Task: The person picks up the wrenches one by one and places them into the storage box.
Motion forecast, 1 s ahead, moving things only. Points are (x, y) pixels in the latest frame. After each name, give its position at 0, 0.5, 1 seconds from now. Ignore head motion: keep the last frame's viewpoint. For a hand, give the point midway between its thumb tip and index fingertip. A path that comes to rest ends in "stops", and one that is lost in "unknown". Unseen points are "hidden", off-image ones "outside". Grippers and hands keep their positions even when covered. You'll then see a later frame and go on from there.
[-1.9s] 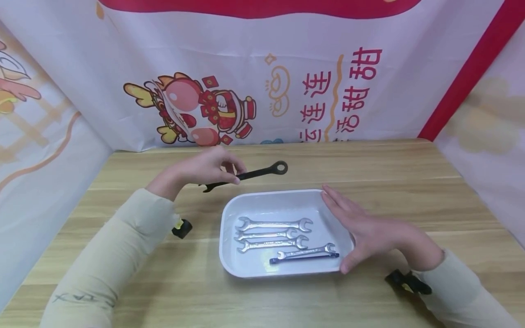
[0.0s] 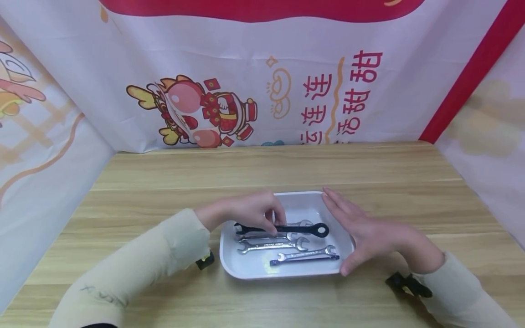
black combination wrench: (281, 229) (280, 239) (276, 241)
left hand: (277, 231) (275, 241) (269, 244)

